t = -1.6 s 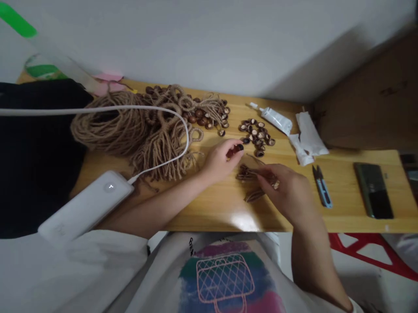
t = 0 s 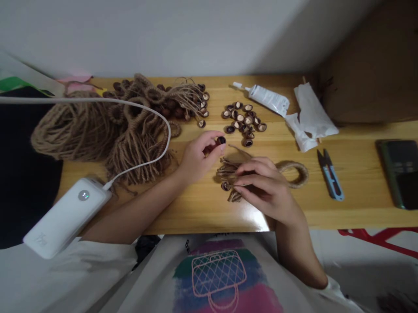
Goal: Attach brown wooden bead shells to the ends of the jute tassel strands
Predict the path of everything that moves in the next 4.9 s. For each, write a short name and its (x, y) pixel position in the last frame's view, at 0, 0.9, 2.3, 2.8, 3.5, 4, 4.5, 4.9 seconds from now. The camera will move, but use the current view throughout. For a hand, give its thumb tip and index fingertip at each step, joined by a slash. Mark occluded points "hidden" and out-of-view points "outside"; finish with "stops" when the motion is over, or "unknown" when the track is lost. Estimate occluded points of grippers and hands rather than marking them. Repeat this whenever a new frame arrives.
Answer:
jute tassel with wrapped loop: (238, 174) (238, 174) (238, 174) (238, 174) (238, 174) (238, 174) (249, 177) (251, 177)
right hand: (237, 188)/(235, 186) (293, 166)/(286, 169) (301, 166)/(300, 170) unknown

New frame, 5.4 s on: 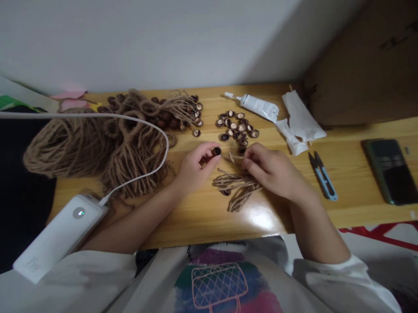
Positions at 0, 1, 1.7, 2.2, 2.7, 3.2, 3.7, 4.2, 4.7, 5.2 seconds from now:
dark brown wooden bead shell: (216, 151) (216, 151) (216, 151) (217, 151) (220, 156) (231, 157) (239, 150) (236, 151) stops
jute tassel with wrapped loop: (248, 184) (248, 184) (248, 183) (248, 184) (249, 184) (261, 185) (263, 184) (263, 180) (261, 179) (259, 178)
left hand: (218, 158)/(221, 149) (218, 158)/(220, 148) (219, 158)/(220, 148) (218, 158)/(221, 148) (221, 160)/(225, 150) (231, 161)/(237, 152) (238, 154)/(242, 146) (236, 155)/(241, 146) stops
right hand: (247, 161)/(247, 163) (237, 160)/(234, 161) (239, 163)/(233, 161) (238, 158)/(235, 162) (240, 154)/(239, 157) (243, 149)/(240, 153) (247, 145)/(244, 149) (252, 143)/(249, 148) stops

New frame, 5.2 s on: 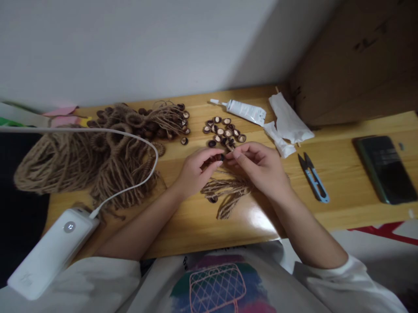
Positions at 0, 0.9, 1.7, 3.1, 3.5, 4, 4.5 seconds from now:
right hand: (232, 152)/(233, 157) (234, 158)/(233, 160) (234, 161)/(233, 163) (235, 148)/(236, 153) (236, 151)/(233, 154) (231, 157)/(229, 159) (231, 157)/(230, 159)

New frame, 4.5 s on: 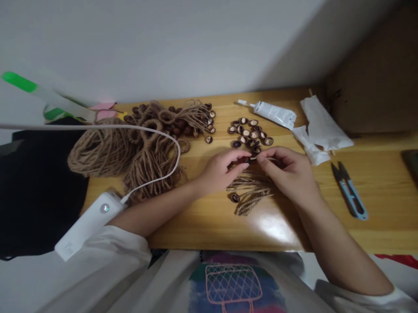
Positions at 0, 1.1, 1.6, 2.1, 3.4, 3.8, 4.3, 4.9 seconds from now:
dark brown wooden bead shell: (247, 160) (240, 148) (235, 152) (231, 157) (238, 149) stops
jute tassel with wrapped loop: (257, 187) (274, 181) stops
left hand: (246, 165)/(252, 156) (240, 152)/(244, 144) unknown
right hand: (258, 159)/(256, 161) (249, 144)/(245, 141) (150, 133)/(155, 137) (158, 129)/(154, 125) unknown

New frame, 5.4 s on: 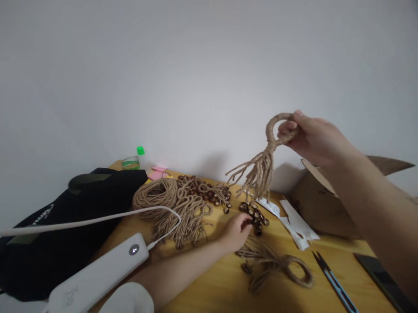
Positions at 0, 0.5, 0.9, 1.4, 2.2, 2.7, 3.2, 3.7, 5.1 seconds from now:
dark brown wooden bead shell: (249, 222) (248, 220) (240, 225) hidden hidden hidden hidden hidden hidden
jute tassel with wrapped loop: (270, 150) (267, 149) (288, 151) (308, 221) (266, 225) (291, 196) (294, 197) (290, 193) (294, 193)
left hand: (249, 226)/(252, 219) (249, 225)/(251, 219) (243, 232)/(244, 229) (305, 219)/(286, 223) (277, 219)/(263, 234) (302, 191)/(283, 204) (305, 190)/(286, 205) (304, 189)/(287, 204) (307, 194)/(295, 207)
right hand: (290, 112)/(294, 122) (286, 110)/(289, 126) (309, 111)/(306, 122) (286, 151)/(304, 176) (283, 232)/(269, 223) (305, 219)/(301, 197) (313, 215)/(316, 207) (315, 225)/(317, 216) (311, 225)/(320, 222)

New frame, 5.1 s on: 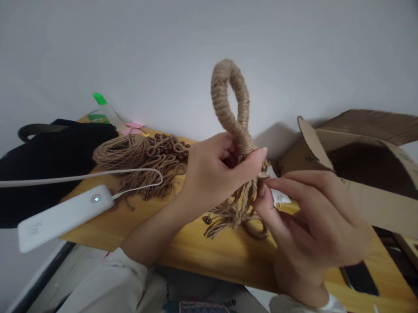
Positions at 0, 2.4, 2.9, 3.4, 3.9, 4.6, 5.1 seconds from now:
jute tassel with wrapped loop: (246, 150) (246, 155) (252, 158) (254, 158) (243, 159) (239, 159) (239, 156)
left hand: (263, 150)/(243, 167) (268, 155)/(240, 170) (280, 184)/(268, 170) (267, 192)/(260, 180) (258, 188)/(257, 173) (262, 192)/(258, 174) (265, 182)/(255, 170)

